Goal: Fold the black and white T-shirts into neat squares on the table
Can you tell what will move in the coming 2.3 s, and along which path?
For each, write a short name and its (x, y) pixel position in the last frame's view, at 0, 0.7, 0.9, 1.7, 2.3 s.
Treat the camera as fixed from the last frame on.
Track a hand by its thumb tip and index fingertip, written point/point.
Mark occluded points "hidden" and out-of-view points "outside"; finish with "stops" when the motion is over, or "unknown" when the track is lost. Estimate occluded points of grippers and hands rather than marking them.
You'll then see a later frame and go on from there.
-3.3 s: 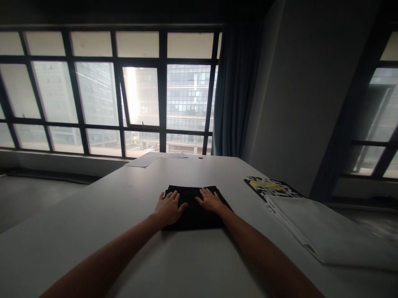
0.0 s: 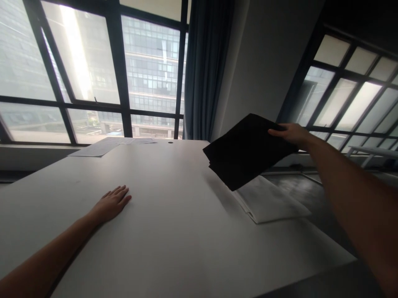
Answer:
left hand: (130, 197)/(128, 189) (130, 197)/(128, 188) (130, 197)/(128, 189) (144, 198)/(136, 188) (145, 199)/(138, 189)

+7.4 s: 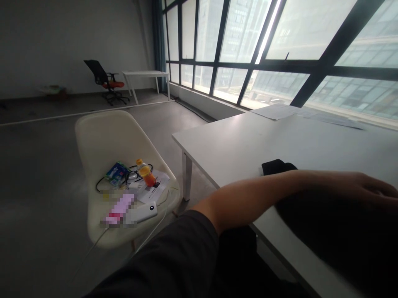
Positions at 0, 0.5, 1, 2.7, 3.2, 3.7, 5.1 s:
black T-shirt with pink lettering: hidden hidden hidden hidden outside (323, 194) (297, 176)

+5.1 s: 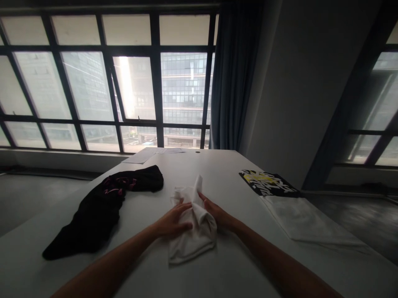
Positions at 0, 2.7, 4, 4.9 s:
white T-shirt: (193, 225) (115, 182) (98, 197) (98, 197)
white T-shirt: (305, 219) (317, 223) (202, 213) (202, 211)
left hand: (193, 226)/(193, 205) (140, 184)/(138, 179) (187, 207)/(185, 211) (183, 219)/(184, 204)
right hand: (203, 201)/(196, 192) (277, 195)/(279, 200) (211, 193)/(211, 199) (226, 203)/(230, 184)

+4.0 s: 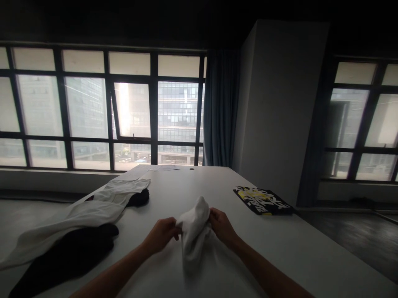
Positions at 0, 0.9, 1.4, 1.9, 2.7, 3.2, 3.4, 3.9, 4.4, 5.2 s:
white T-shirt: (195, 232) (197, 231) (152, 176) (99, 206) (92, 214) stops
black T-shirt with yellow and white print: (262, 200) (262, 200) (262, 200) (262, 200) (227, 215) (184, 235) (188, 212) (182, 239) (195, 221) (184, 268)
left hand: (181, 228)/(178, 234) (176, 244)/(177, 226) (125, 176)/(126, 176) (107, 201)/(96, 209) unknown
right hand: (206, 211)/(205, 218) (222, 223)/(224, 202) (197, 183)/(194, 173) (239, 210)/(239, 199) (218, 220)/(211, 205) (219, 205)/(217, 208) (225, 197)/(223, 199) (208, 237)/(201, 222) unknown

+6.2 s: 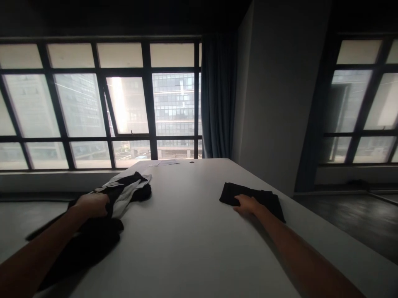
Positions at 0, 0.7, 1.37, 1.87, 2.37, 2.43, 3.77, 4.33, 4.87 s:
black T-shirt with yellow and white print: (132, 201) (93, 208) stops
plain black T-shirt: (254, 199) (197, 240) (192, 222) (196, 224) (192, 225) (192, 224) (106, 203) (223, 218) (189, 216)
right hand: (232, 207)/(231, 197) (222, 220)/(214, 208) (233, 209)/(237, 214) (231, 204)/(228, 204) (235, 206)/(235, 202) (233, 214)/(228, 202) (222, 217)/(219, 214) (232, 213)/(223, 202) (228, 202)/(232, 205)

